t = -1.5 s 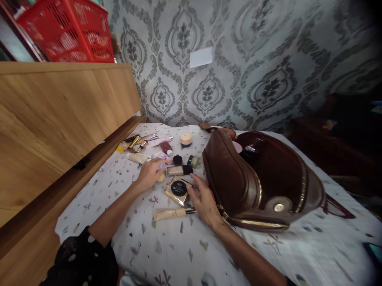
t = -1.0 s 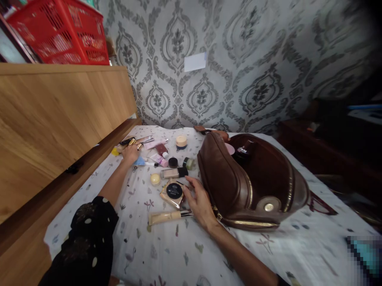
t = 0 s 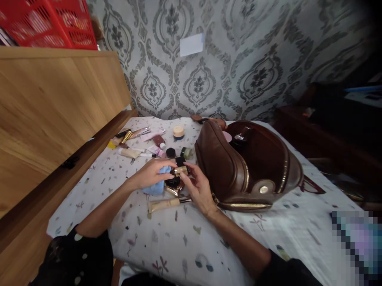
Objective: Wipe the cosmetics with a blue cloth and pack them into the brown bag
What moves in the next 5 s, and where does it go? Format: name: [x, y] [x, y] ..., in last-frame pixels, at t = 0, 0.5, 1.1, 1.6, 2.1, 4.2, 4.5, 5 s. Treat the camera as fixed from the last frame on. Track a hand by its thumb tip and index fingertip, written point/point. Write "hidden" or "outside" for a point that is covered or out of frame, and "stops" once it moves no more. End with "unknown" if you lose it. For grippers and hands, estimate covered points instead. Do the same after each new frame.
blue cloth: [156, 185] [172, 185] [165, 190] [169, 198] [164, 193] [154, 191] [164, 196] [158, 198]
small dark bottle with gold cap: [178, 171] [180, 178] [178, 179] [180, 188] [175, 184] [172, 195] [178, 187] [180, 188]
left hand: [173, 175]/[176, 170] [172, 180]/[175, 163] [165, 175]/[165, 174] [168, 185]/[171, 178] [163, 180]/[165, 173] [169, 177]/[175, 179] [175, 198]/[174, 180] [170, 201]/[171, 180]
right hand: [181, 173]/[182, 164] [182, 178]/[186, 176] [179, 183]/[184, 179] [184, 175]/[182, 188] [178, 185]/[178, 181] [183, 183]/[182, 181] [186, 181]/[186, 176] [184, 186]/[180, 181]

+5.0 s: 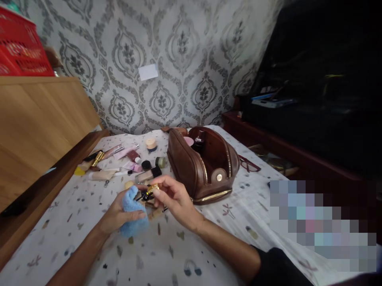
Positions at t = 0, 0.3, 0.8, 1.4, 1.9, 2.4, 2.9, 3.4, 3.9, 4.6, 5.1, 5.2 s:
blue cloth: [134, 213] [142, 201] [169, 168] [189, 142] [190, 149] [190, 150] [191, 146] [142, 165] [101, 177] [102, 159] [113, 172] [116, 177]
small dark bottle with gold cap: [147, 193] [157, 181] [184, 151] [196, 129] [195, 130] [197, 133] hidden hidden hidden hidden hidden hidden
shiny gold tube: [97, 159] [97, 159] [97, 159] [97, 159] [97, 159] [97, 159] [97, 159] [97, 159] [97, 159] [102, 153] [124, 162] [130, 164]
left hand: [145, 212]/[146, 190] [153, 203]/[158, 177] [177, 169]/[179, 143] [190, 141]/[189, 143] [183, 151]/[181, 152] [183, 151]/[181, 153] [186, 148]/[187, 149] [145, 160]/[147, 157] [101, 172]/[102, 168] [101, 163]/[98, 159] unknown
right hand: [153, 191]/[151, 188] [163, 177]/[160, 176] [192, 141]/[189, 144] [197, 123]/[196, 123] [196, 126]/[194, 126] [198, 128]/[194, 126] [199, 125]/[196, 127] [178, 186]/[174, 192] [145, 196]/[144, 204] [140, 211]/[145, 212] [144, 199]/[143, 193] [149, 189]/[149, 175]

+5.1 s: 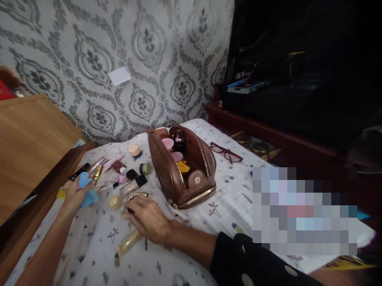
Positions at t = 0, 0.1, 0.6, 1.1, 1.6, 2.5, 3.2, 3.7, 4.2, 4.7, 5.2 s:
blue cloth: [91, 193] [92, 198] [118, 217] [117, 217] [116, 220] [111, 221] [108, 222] [114, 222] [112, 224] [117, 217] [117, 220]
shiny gold tube: [104, 178] [109, 180] [140, 192] [137, 195] [136, 198] [133, 202] [129, 207] [135, 208] [132, 210] [127, 203] [130, 207]
right hand: [125, 216]/[124, 210] [127, 206]/[128, 189] [137, 192]/[140, 186] [132, 198]/[135, 189] [129, 201]/[135, 197] [125, 205]/[135, 206] [124, 209]/[134, 216] [129, 215]/[130, 211] [126, 213]/[132, 216] [123, 202]/[127, 216] [124, 205]/[131, 203]

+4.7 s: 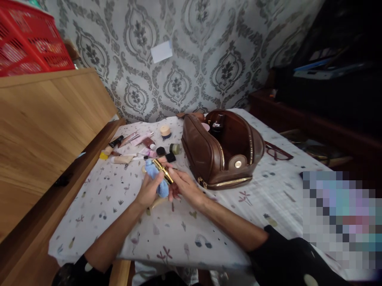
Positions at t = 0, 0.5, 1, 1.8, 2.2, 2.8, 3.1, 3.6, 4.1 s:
blue cloth: [157, 178] [156, 181] [154, 182] [154, 161] [171, 147] [206, 164] [203, 165] stops
shiny gold tube: [163, 171] [166, 175] [166, 183] [164, 171] [184, 156] [236, 125] [220, 130] [219, 138] [221, 142]
left hand: [162, 170]/[164, 163] [167, 174]/[165, 178] [162, 168]/[162, 174] [161, 142]/[161, 155] [184, 128]/[180, 139] [211, 160]/[226, 149] [207, 161]/[221, 149] [202, 162]/[218, 149] [202, 162]/[218, 149]
right hand: [165, 167]/[164, 180] [166, 170]/[168, 171] [169, 172]/[166, 171] [167, 184]/[163, 173] [196, 167]/[186, 156] [240, 120]/[237, 121] [223, 129]/[225, 131] [222, 130]/[221, 133] [225, 132]/[223, 133]

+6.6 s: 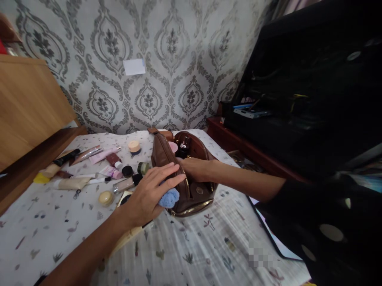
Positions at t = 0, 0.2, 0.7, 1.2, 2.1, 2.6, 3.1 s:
blue cloth: [169, 199] [169, 198] [169, 198] [169, 197] [83, 193] [93, 193] [99, 194]
left hand: [169, 192]/[185, 177] [169, 192]/[184, 177] [170, 192]/[185, 177] [171, 192]/[185, 177] [81, 176]/[89, 173] [92, 189]/[95, 184] [90, 191]/[100, 179]
right hand: [183, 174]/[176, 175] [184, 162]/[179, 165] [192, 160]/[188, 161] [193, 160]/[190, 161] [135, 211]/[127, 208] [134, 207]/[129, 198] [123, 239]/[114, 215]

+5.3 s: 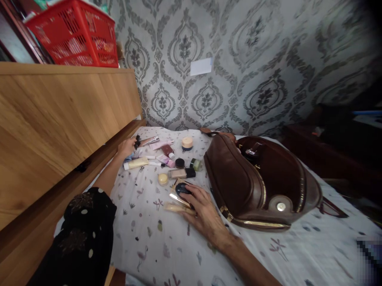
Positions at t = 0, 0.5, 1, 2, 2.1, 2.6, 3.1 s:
blue cloth: hidden hidden [123, 163] [180, 198] [176, 193] [184, 198] [179, 188]
pink lip gloss with pale cap: hidden hidden [131, 151] [201, 185] [194, 191] [198, 188] [191, 196]
long beige tube with metallic cap: [180, 209] [180, 206] [180, 208] hidden hidden [194, 215] [194, 215]
right hand: [183, 209]/[180, 196] [183, 207]/[180, 195] [187, 199]/[182, 192] [199, 186]/[196, 187] [193, 190]/[190, 191] [199, 188]/[194, 184] [191, 193]/[186, 192]

